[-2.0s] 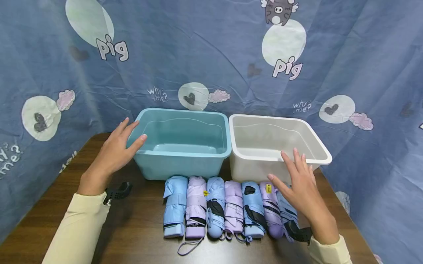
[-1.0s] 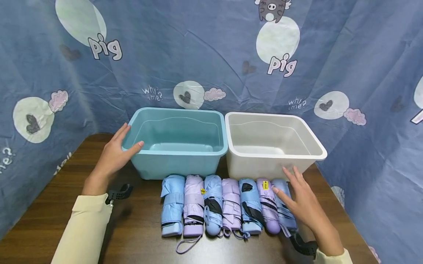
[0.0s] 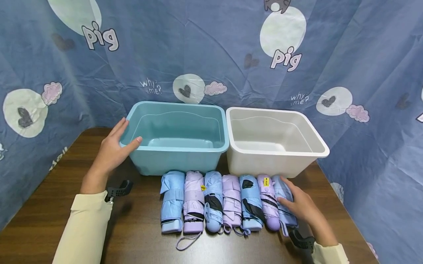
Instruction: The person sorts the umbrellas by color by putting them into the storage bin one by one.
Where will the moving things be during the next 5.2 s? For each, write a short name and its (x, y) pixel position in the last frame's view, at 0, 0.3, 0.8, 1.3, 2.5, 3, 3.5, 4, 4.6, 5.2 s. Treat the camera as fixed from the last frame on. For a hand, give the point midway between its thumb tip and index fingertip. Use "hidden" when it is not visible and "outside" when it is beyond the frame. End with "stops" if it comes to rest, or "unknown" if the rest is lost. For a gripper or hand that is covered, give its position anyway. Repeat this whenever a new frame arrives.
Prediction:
light blue folded umbrella: (284, 203) (284, 203) (285, 204) (287, 205) (293, 199) (293, 192) (282, 176) (256, 150) (218, 125) (187, 114)
right hand: (272, 188) (271, 189) (272, 190) (275, 191) (282, 184) (283, 177) (274, 161) (248, 138) (210, 112) (179, 103)

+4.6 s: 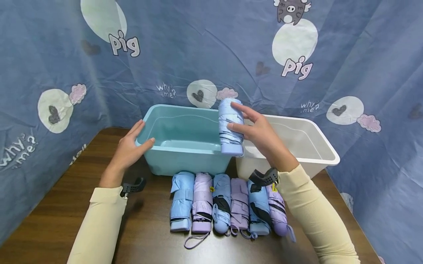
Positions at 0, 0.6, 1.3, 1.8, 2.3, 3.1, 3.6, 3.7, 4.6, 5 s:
light blue folded umbrella: (231, 127) (202, 117) (176, 115) (168, 122) (169, 128) (173, 137) (172, 143) stops
right hand: (223, 115) (194, 106) (169, 104) (161, 111) (161, 118) (167, 131) (164, 128) (163, 129) (161, 122) (172, 121)

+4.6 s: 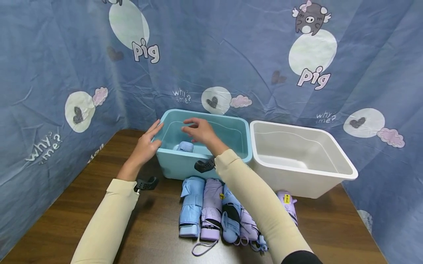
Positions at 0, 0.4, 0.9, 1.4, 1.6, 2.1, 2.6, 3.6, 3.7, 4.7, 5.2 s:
right hand: (177, 125) (187, 125) (204, 127) (223, 132) (232, 136) (261, 148) (281, 165) (288, 196) (287, 197) (281, 202) (282, 201)

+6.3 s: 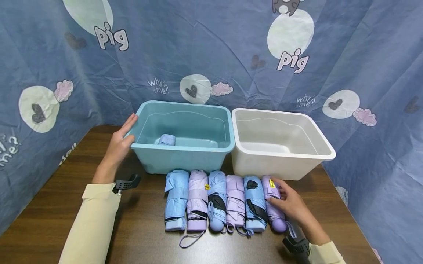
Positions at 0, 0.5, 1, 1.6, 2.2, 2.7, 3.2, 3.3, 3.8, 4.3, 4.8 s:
purple folded umbrella with yellow tag: (274, 204) (277, 204) (282, 203) (286, 199) (286, 187) (285, 168) (283, 162) (283, 160) (278, 146) (272, 131) (265, 125)
right hand: (263, 188) (268, 188) (275, 187) (279, 181) (280, 168) (281, 149) (282, 144) (282, 144) (274, 130) (269, 117) (264, 114)

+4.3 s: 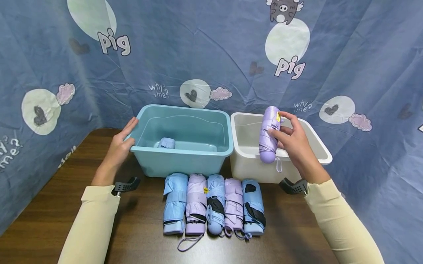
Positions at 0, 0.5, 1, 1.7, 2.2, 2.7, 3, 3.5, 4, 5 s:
purple folded umbrella with yellow tag: (270, 134) (263, 128) (255, 129) (250, 136) (248, 140) (249, 143) (250, 143) (248, 148) stops
right hand: (267, 121) (262, 118) (254, 119) (244, 127) (241, 134) (241, 139) (241, 140) (244, 136) (243, 136) (245, 131)

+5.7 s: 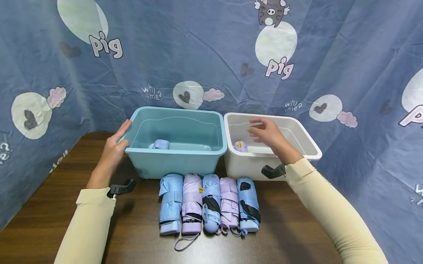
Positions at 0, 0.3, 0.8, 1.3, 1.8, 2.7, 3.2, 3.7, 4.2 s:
right hand: (242, 126) (245, 127) (250, 136) (254, 150) (252, 167) (247, 184) (244, 187) (242, 187) (240, 187)

